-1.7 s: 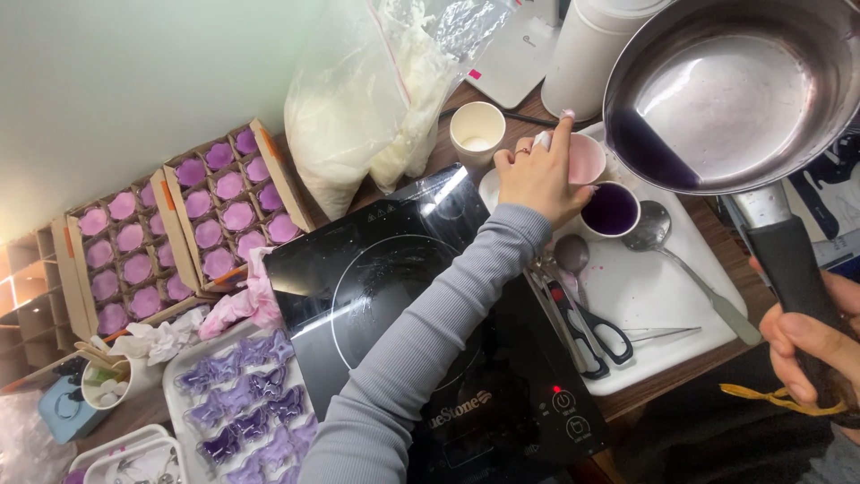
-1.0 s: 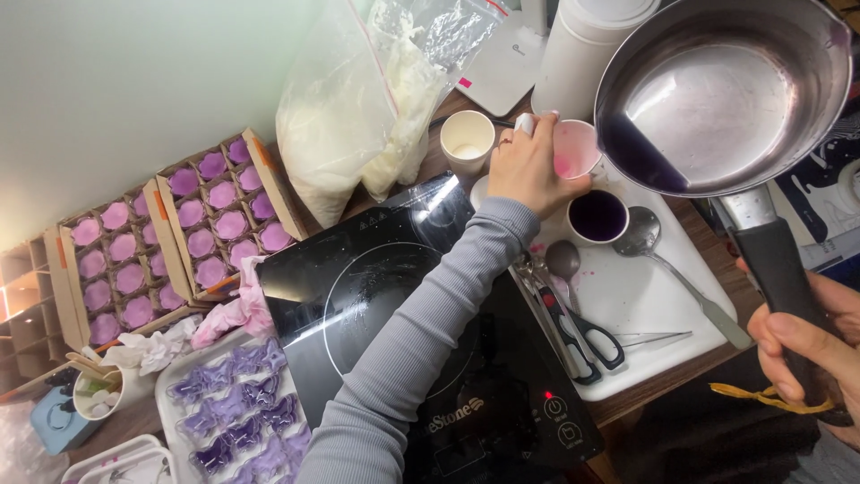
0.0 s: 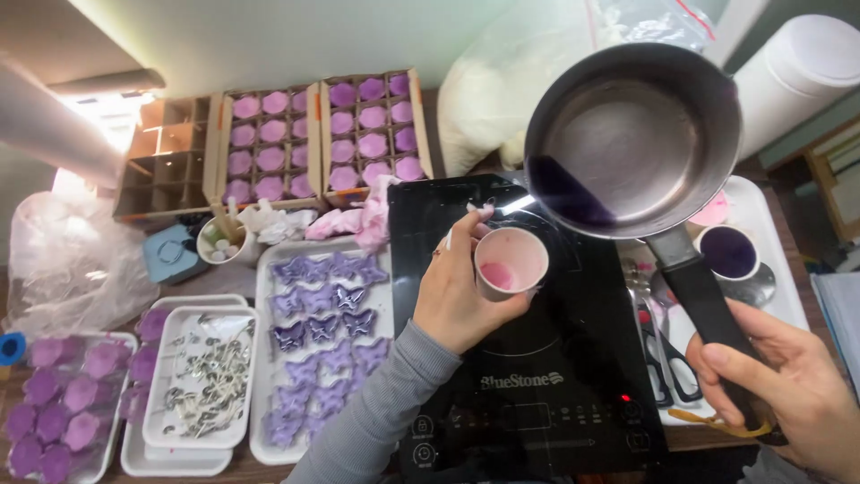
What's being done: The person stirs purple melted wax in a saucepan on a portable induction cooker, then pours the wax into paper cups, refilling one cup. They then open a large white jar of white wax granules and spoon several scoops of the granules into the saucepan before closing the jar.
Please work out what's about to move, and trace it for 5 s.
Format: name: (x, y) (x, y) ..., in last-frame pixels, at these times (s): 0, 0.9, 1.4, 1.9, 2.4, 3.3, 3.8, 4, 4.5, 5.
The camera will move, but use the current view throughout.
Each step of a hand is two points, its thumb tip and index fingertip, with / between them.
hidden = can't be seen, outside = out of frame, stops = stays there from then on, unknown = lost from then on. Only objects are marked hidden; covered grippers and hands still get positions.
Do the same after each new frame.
steel saucepan with black handle: (633, 141) (567, 183) (558, 185) (550, 189) (542, 192) (538, 196) (538, 196) (534, 196) (530, 202) (531, 204)
paper cup with pale pink stained inside: (509, 263) (464, 263) (459, 261) (458, 261) (458, 261) (462, 260) (463, 260) (464, 261) (461, 268) (459, 271)
left hand: (525, 296)/(486, 208) (480, 299)/(419, 210) (469, 294)/(404, 209) (471, 291)/(404, 206) (466, 291)/(402, 206) (466, 292)/(391, 211) (465, 293)/(399, 223) (462, 293)/(421, 237) (454, 295)/(426, 248) (449, 296)/(426, 257)
right hand: (709, 353)/(695, 339) (679, 362)/(671, 313) (675, 367)/(670, 312) (662, 373)/(660, 310) (662, 369)/(654, 303) (669, 375)/(665, 308) (679, 376)/(669, 307) stops

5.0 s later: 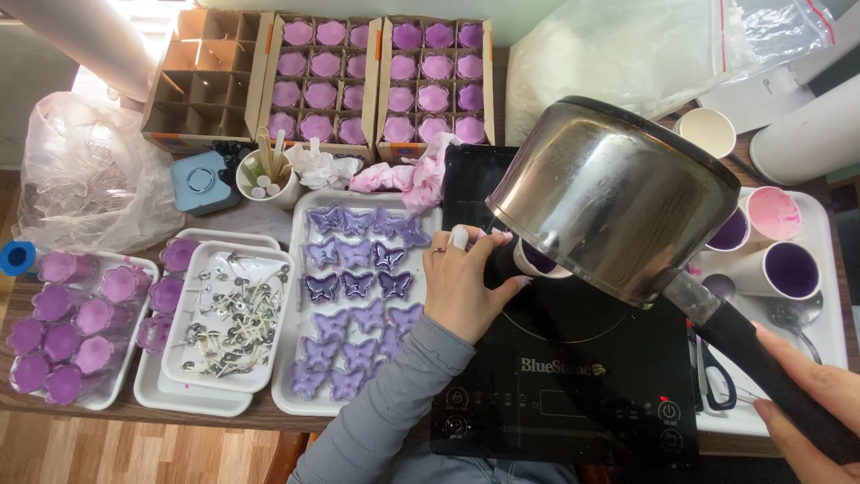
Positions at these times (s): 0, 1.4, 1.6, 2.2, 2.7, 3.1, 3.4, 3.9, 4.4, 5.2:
steel saucepan with black handle: (615, 199) (638, 184) (657, 178) (716, 158) (732, 164) (724, 186) (690, 204) (637, 218) (619, 224) (605, 215)
paper cup with pale pink stained inside: (539, 261) (552, 247) (552, 247) (552, 247) (566, 249) (567, 251) (547, 249) (567, 266) (605, 298) (633, 317)
left hand: (521, 285)/(505, 240) (525, 286)/(499, 227) (525, 287)/(497, 223) (553, 295)/(512, 200) (582, 295)/(544, 184) (583, 289)/(544, 181) (572, 286)/(512, 173) (592, 314)/(529, 169) (626, 351)/(581, 199) (654, 379)/(614, 215)
right hand: (755, 402)/(759, 328) (753, 394)/(764, 325) (755, 401)/(766, 340) (789, 385)/(786, 390) (837, 385)/(760, 336) (809, 391)/(751, 349) (778, 398)/(721, 354) (728, 395)/(688, 361) (699, 398)/(659, 362) (651, 393)/(624, 375)

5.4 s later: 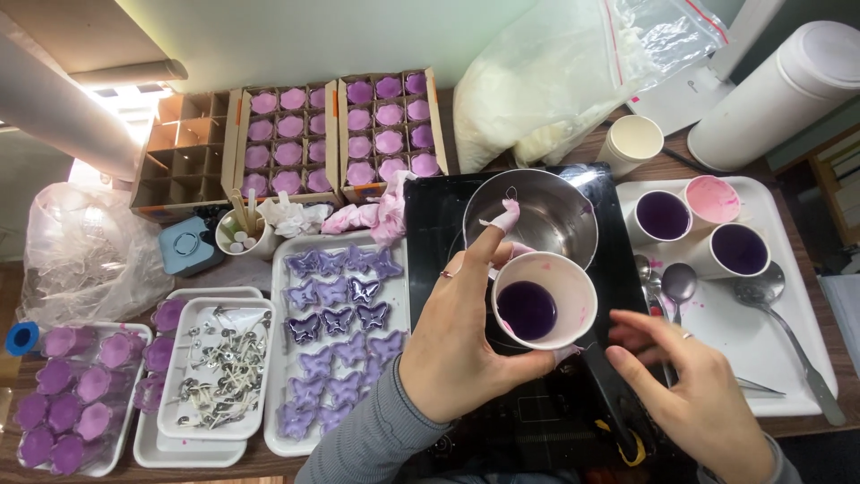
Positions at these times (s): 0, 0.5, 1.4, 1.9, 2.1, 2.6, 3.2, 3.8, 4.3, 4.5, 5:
paper cup with pale pink stained inside: (543, 302) (604, 295) (775, 326) (755, 336) (757, 337) (756, 335) (743, 333) (767, 333) (765, 317) stops
left hand: (562, 352)/(502, 213) (635, 355)/(595, 208) (786, 358)/(812, 280) (762, 323)/(763, 312) (762, 327)/(763, 321) (762, 326)/(762, 320) (748, 330)/(743, 325) (757, 332)/(756, 324) (621, 302)/(641, 265) (563, 303)/(576, 273) (578, 281)/(580, 263)
right hand: (612, 356)/(614, 316) (592, 350)/(644, 248) (760, 347)/(844, 311) (749, 350)/(822, 326) (752, 351)/(824, 325) (755, 349)/(837, 321) (739, 346)/(834, 313) (780, 325)/(847, 294) (650, 302)/(667, 264) (601, 292)/(603, 266) (594, 289)/(596, 270)

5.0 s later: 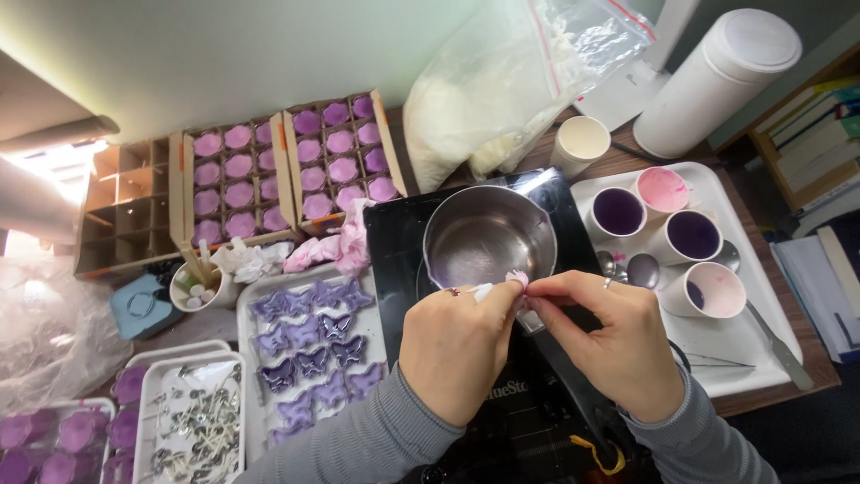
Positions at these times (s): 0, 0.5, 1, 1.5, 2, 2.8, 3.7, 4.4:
large white jar of wax granules: (704, 93) (704, 93) (704, 93) (721, 81) (711, 80) (672, 70) (371, 354) (363, 403)
round white jar lid: (754, 43) (754, 43) (754, 43) (764, 25) (751, 32) (742, 3) (394, 338) (365, 410)
left hand: (516, 300)/(516, 281) (656, 229)/(667, 211) (708, 124)/(730, 58) (705, 87)/(746, 26) (707, 102)/(729, 32) (719, 97)/outside (441, 409)/(299, 315) (395, 463)/(282, 417)
right hand: (535, 303)/(535, 284) (662, 242)/(667, 220) (748, 113)/(764, 90) (725, 62)/(776, 23) (720, 50)/outside (699, 45)/outside (395, 468)/(393, 261) outside/(303, 360)

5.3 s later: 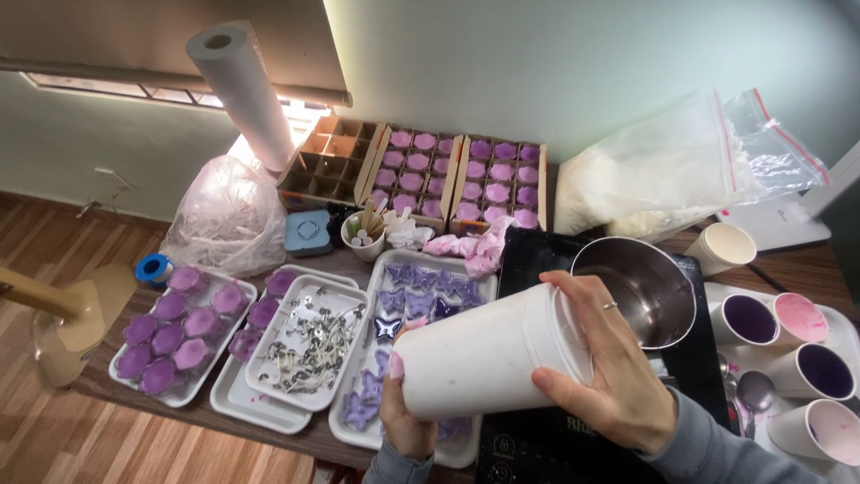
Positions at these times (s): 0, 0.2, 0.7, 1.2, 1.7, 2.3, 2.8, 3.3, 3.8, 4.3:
large white jar of wax granules: (481, 355) (485, 354) (489, 355) (474, 350) (464, 357) (479, 367) (493, 370) (494, 377) (494, 376) (485, 380)
round white jar lid: (567, 336) (570, 336) (570, 348) (537, 338) (538, 349) (557, 365) (577, 374) (583, 382) (591, 389) (695, 390)
left hand: (393, 352)/(422, 320) (393, 348)/(423, 317) (404, 333)/(448, 320) (394, 335)/(436, 316) (379, 344)/(411, 323) (394, 342)/(431, 325) (409, 338)/(447, 324) (405, 340)/(443, 327) (409, 340)/(449, 326) (401, 337)/(451, 326)
right hand: (543, 379)/(552, 275) (549, 378)/(553, 275) (549, 397)/(550, 288) (528, 391)/(511, 286) (523, 391)/(511, 297) (552, 437)/(520, 328) (566, 465)/(537, 331) (562, 471)/(546, 329) (588, 466)/(560, 350) (702, 456)/(736, 315)

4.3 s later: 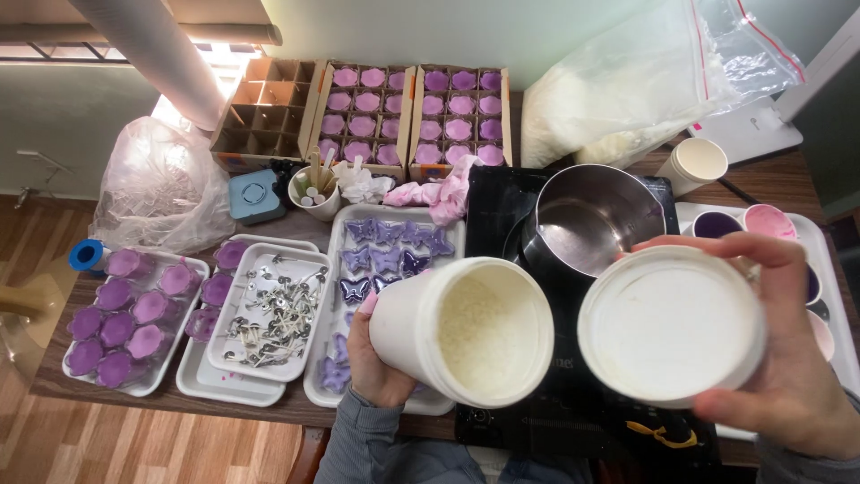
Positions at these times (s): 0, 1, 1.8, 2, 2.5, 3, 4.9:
large white jar of wax granules: (460, 328) (546, 337) (570, 356) (562, 356) (526, 339) (512, 339) (747, 416)
round white jar lid: (671, 324) (719, 321) (656, 330) (647, 336) hidden hidden (537, 336)
left hand: (367, 295)/(421, 277) (451, 294)/(507, 282) (470, 299)/(531, 291) (461, 299)/(519, 291) (429, 299)/(487, 285) (407, 296)/(456, 270) outside/(677, 327)
right hand: (676, 391)/(717, 239) (700, 350)/(747, 352) (634, 379)/(691, 313) (632, 378)/(666, 321) (557, 404)/(584, 349) (532, 400)/(526, 367) unknown

